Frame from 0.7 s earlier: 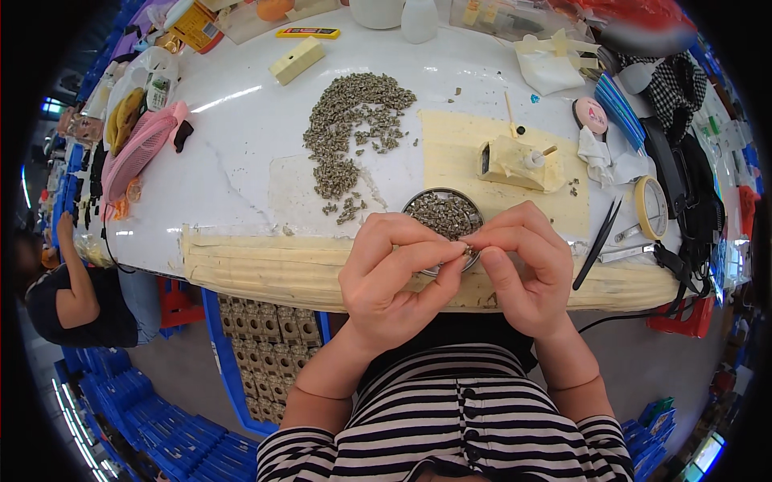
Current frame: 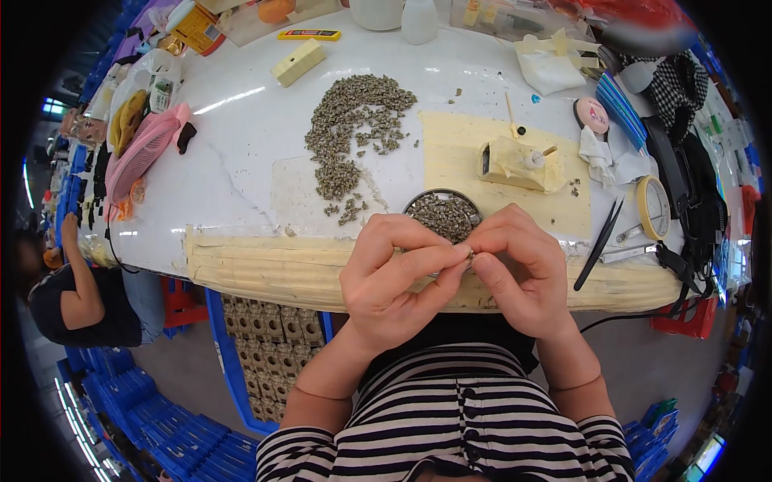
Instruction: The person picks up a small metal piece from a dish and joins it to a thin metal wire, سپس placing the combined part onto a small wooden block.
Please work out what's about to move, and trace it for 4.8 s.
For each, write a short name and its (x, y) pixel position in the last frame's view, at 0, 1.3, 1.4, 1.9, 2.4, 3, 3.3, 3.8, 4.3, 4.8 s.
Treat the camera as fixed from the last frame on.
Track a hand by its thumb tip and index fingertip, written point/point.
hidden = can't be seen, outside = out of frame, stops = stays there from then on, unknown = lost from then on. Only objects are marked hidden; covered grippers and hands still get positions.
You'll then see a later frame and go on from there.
thin wire tool with tan handle: (545, 153) (545, 153) (545, 153) (545, 153) (545, 153) (545, 153) (545, 153) (561, 160) (514, 236) (510, 238)
right hand: (467, 263)/(464, 249) (472, 262)/(469, 251) (473, 261)/(475, 256) (468, 260)/(472, 242) (473, 257)/(474, 239) (482, 254)/(483, 248) (555, 196)/(560, 184) (570, 166)/(580, 164) (535, 232)/(518, 221) (528, 236)/(515, 221)

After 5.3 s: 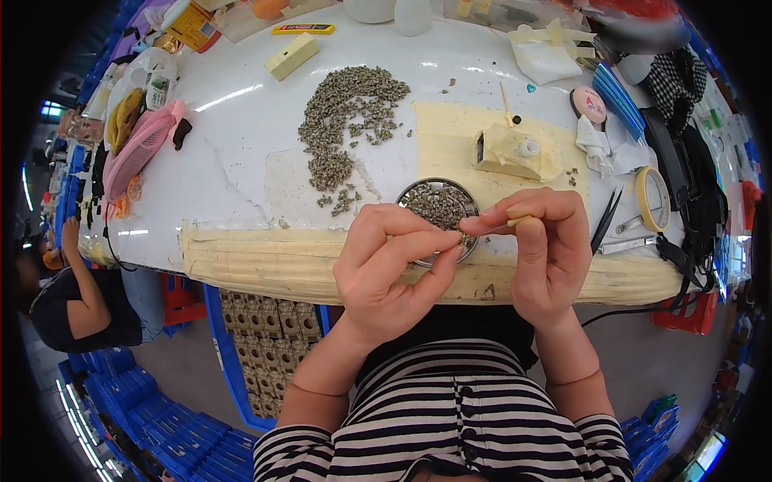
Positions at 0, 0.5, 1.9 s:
thin wire tool with tan handle: (507, 224) (550, 199) (539, 152)
right hand: (522, 223)/(511, 209) (563, 194)/(552, 184) (467, 246)/(472, 231)

